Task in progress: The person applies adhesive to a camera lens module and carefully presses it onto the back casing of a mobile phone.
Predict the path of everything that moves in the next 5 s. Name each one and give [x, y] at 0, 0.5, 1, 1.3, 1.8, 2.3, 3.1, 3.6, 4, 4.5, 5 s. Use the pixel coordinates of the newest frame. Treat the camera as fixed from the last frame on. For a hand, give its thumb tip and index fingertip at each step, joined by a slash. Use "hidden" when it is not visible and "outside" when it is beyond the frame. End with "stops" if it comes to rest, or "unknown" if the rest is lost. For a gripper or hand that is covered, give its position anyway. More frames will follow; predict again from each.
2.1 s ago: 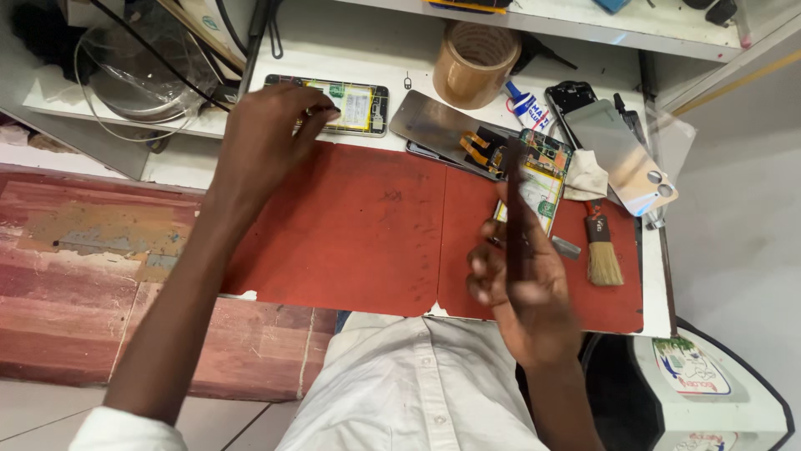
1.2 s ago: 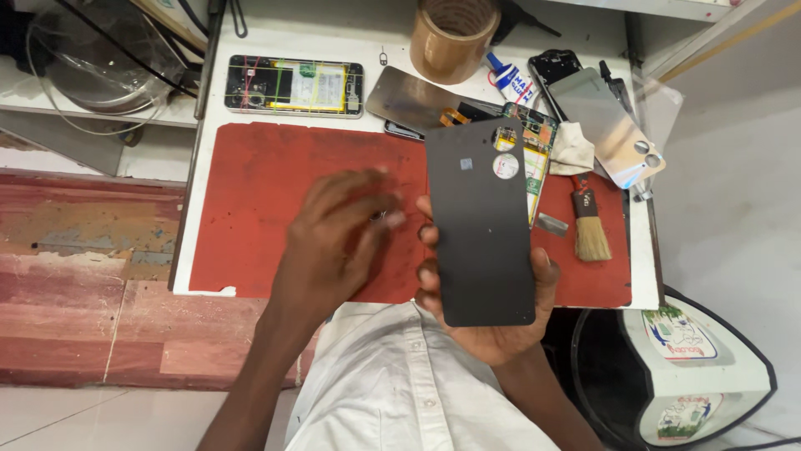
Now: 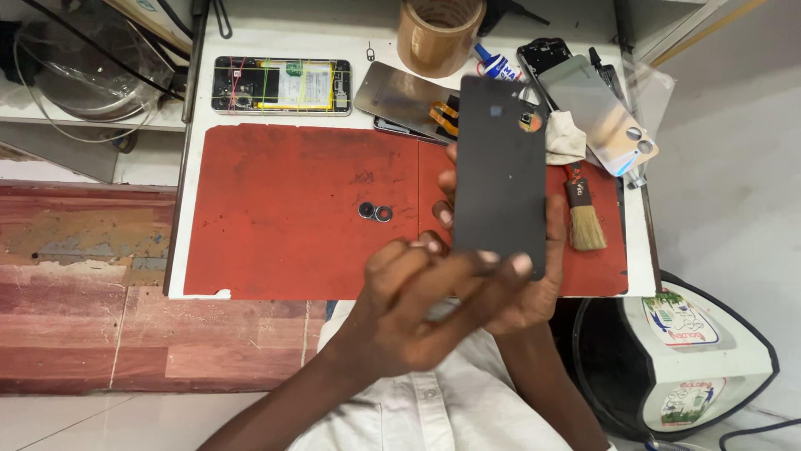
black phone back cover: [501, 178] [456, 196] [378, 235] [321, 230] [320, 223] stops
crumpled white tissue: [564, 138] [564, 138] [564, 138] [564, 138] [564, 138] [577, 128] [598, 129] [598, 129] [658, 110] [610, 213] [616, 200]
iridescent phone back cover: [599, 115] [599, 115] [599, 115] [599, 115] [599, 115] [599, 115] [599, 115] [599, 115] [599, 115] [599, 115] [607, 93]
clear plastic sleeve: [646, 95] [646, 95] [646, 95] [646, 95] [646, 95] [646, 95] [645, 102] [630, 99] [623, 90] [623, 90] [646, 59]
left hand: [473, 275]/[511, 271] [487, 327]/[481, 321] [328, 188]/[365, 169] [289, 181]/[279, 146] [287, 175]/[273, 144] [292, 176]/[283, 146] [293, 174]/[290, 145] stops
right hand: [565, 193]/[468, 148] [519, 212]/[431, 209] [432, 239]/[423, 262] [534, 171]/[567, 139] [471, 206]/[523, 146] [575, 150]/[600, 100] [647, 129]/[668, 110] [626, 140]/[658, 109] [678, 113]/[674, 103] [632, 198]/[632, 194] [635, 136]/[642, 143]

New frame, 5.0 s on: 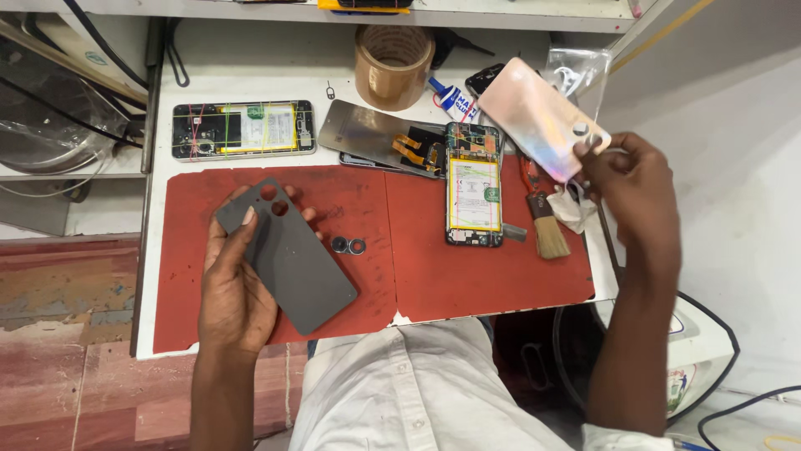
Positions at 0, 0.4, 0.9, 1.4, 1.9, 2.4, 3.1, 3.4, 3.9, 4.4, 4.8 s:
black phone back cover: [288, 256] [286, 256] [282, 255] [279, 258] [278, 254] [280, 256] [287, 279] [347, 281] [357, 276] [389, 298] [307, 294]
black glue tube: hidden hidden hidden [540, 115] [540, 115] [540, 115] [540, 95] [490, 183] [517, 201] [538, 211] [531, 224]
small black glue cap: hidden hidden hidden hidden hidden hidden hidden [430, 157] [409, 166] [388, 175] [388, 175]
iridescent phone back cover: [543, 119] [528, 109] [510, 91] [541, 61] [519, 49] [524, 55] [530, 68] stops
clear plastic sleeve: [577, 83] [572, 107] hidden hidden hidden hidden hidden hidden hidden hidden hidden
black phone body panel: [484, 80] [484, 80] [516, 70] [538, 63] [517, 52] [521, 58] hidden hidden hidden hidden hidden
left hand: [251, 215]/[252, 187] [249, 213]/[251, 187] [245, 213]/[247, 185] [244, 215]/[248, 187] [242, 213]/[247, 185] [245, 214]/[249, 186] [266, 223]/[307, 193] [342, 225]/[389, 181] [349, 219]/[396, 185] [383, 222]/[418, 213] [309, 223]/[294, 194]
right hand: [578, 149]/[585, 155] [550, 141]/[591, 139] [509, 130]/[538, 68] [558, 44]/[557, 49] [529, 49]/[537, 51] [544, 75]/[558, 65] [531, 103]/[546, 76] [470, 210]/[480, 159] [492, 212]/[520, 173] [550, 215]/[547, 201] [565, 205]/[538, 203]

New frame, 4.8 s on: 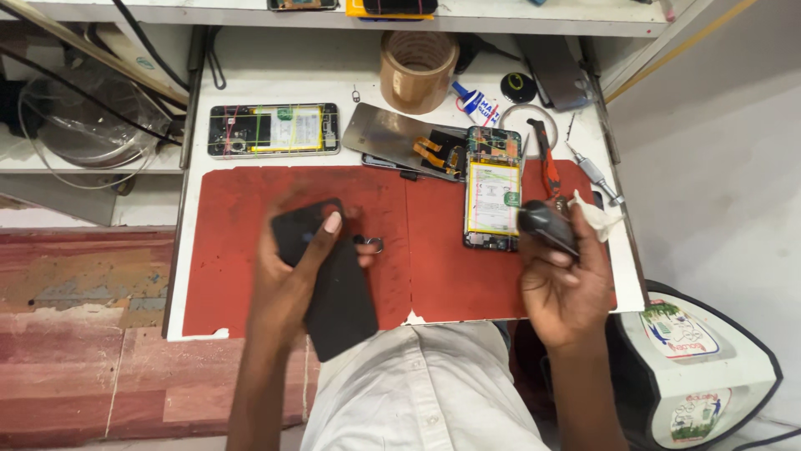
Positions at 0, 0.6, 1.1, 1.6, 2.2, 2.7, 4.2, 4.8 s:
black phone back cover: [325, 281] [298, 253] stops
two-ring camera lens module: [368, 244] [368, 243] [396, 227] [435, 222] [438, 226] [437, 229] [445, 236] [443, 237]
black glue tube: [551, 229] [498, 235] [513, 241] [562, 281] [563, 304] [559, 308] [565, 317] [570, 320]
left hand: [332, 218]/[320, 191] [356, 239]/[353, 215] [391, 239]/[390, 203] [430, 257]/[437, 205] [429, 255]/[436, 207] [431, 255]/[435, 206] [437, 261]/[441, 211] [435, 261]/[439, 213]
right hand: [586, 210]/[556, 207] [539, 219]/[497, 214] [567, 235]/[511, 217] [621, 297]/[566, 254] [616, 329]/[556, 264] [609, 337]/[557, 276] [609, 347]/[562, 288] [609, 347]/[564, 288]

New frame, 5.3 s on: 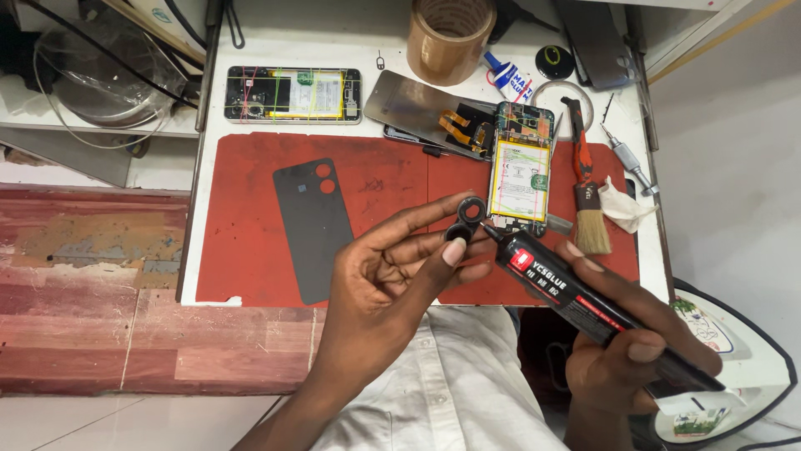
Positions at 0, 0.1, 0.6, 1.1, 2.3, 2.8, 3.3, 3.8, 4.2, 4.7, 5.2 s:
two-ring camera lens module: [466, 222] [468, 222] [468, 227] [468, 228] [470, 231] [472, 231] [473, 232] [478, 235] [477, 232] [472, 230] [470, 232]
black glue tube: [597, 313] [601, 311] [609, 310] [613, 309] [608, 311] [618, 310] [621, 312] [626, 313] [625, 315] [616, 314] [612, 314]
left hand: [457, 247]/[464, 194] [458, 248]/[465, 195] [461, 248]/[470, 199] [460, 250]/[471, 200] [462, 260]/[472, 212] stops
right hand: [647, 342]/[595, 279] [652, 342]/[599, 277] [663, 338]/[614, 276] [665, 340]/[616, 282] [666, 333]/[613, 269] [675, 336]/[626, 274] [677, 332]/[622, 275] [690, 338]/[625, 280] [685, 338]/[624, 282] [668, 326]/[619, 275] [665, 329]/[614, 275]

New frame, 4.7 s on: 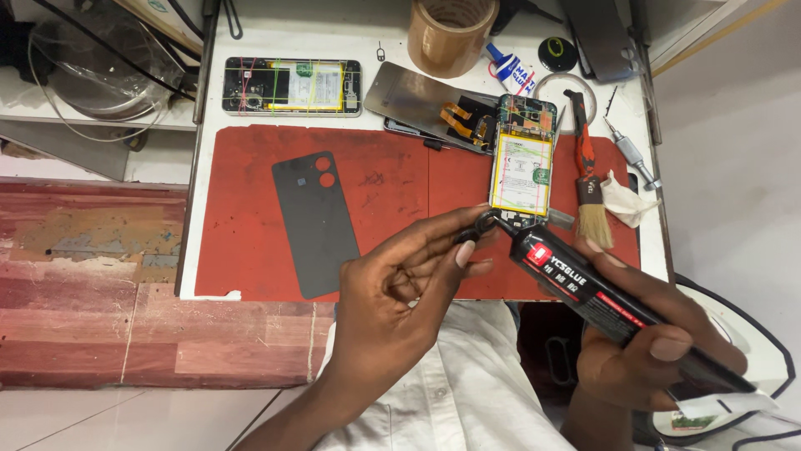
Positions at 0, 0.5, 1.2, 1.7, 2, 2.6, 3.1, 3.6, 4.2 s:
black glue tube: [621, 313] [617, 313] [618, 314] [613, 322] [609, 322] [597, 328] [583, 334] [562, 340] [561, 340]
left hand: [468, 254]/[478, 210] [466, 254]/[478, 213] [468, 260]/[481, 216] [467, 261]/[477, 216] [462, 260]/[475, 214] [461, 259]/[474, 209] [464, 257]/[468, 202] [465, 255]/[456, 191] [465, 255]/[459, 194]
right hand: [675, 327]/[624, 274] [672, 329]/[619, 274] [669, 333]/[619, 273] [661, 346]/[610, 277] [655, 349]/[609, 276] [636, 334]/[591, 280] [613, 330]/[579, 281] [577, 333]/[560, 287] [579, 331]/[562, 282]

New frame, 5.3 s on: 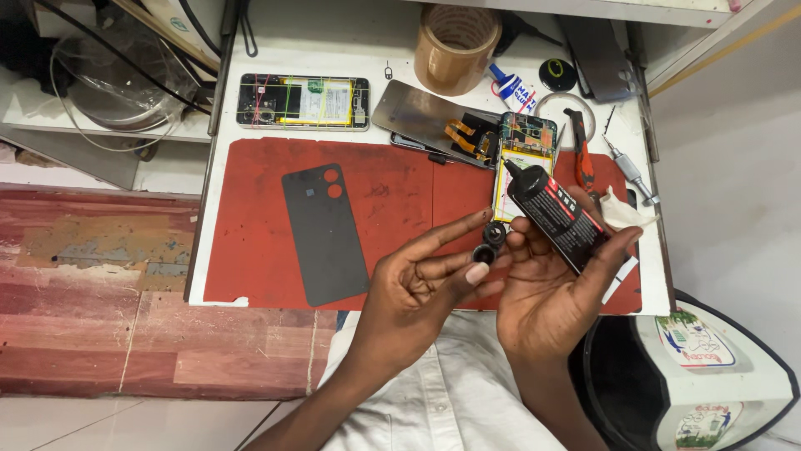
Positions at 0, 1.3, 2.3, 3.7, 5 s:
two-ring camera lens module: [489, 243] [456, 264] stops
black glue tube: [567, 225] [627, 329] [616, 342] [619, 354] [612, 365]
left hand: [483, 271]/[482, 214] [455, 302]/[453, 219] [445, 269]/[460, 222] [447, 276]/[461, 226] [451, 272]/[456, 223]
right hand: [637, 241]/[573, 193] [711, 350]/[635, 295] [716, 372]/[614, 310] [714, 385]/[602, 318] [706, 398]/[602, 335]

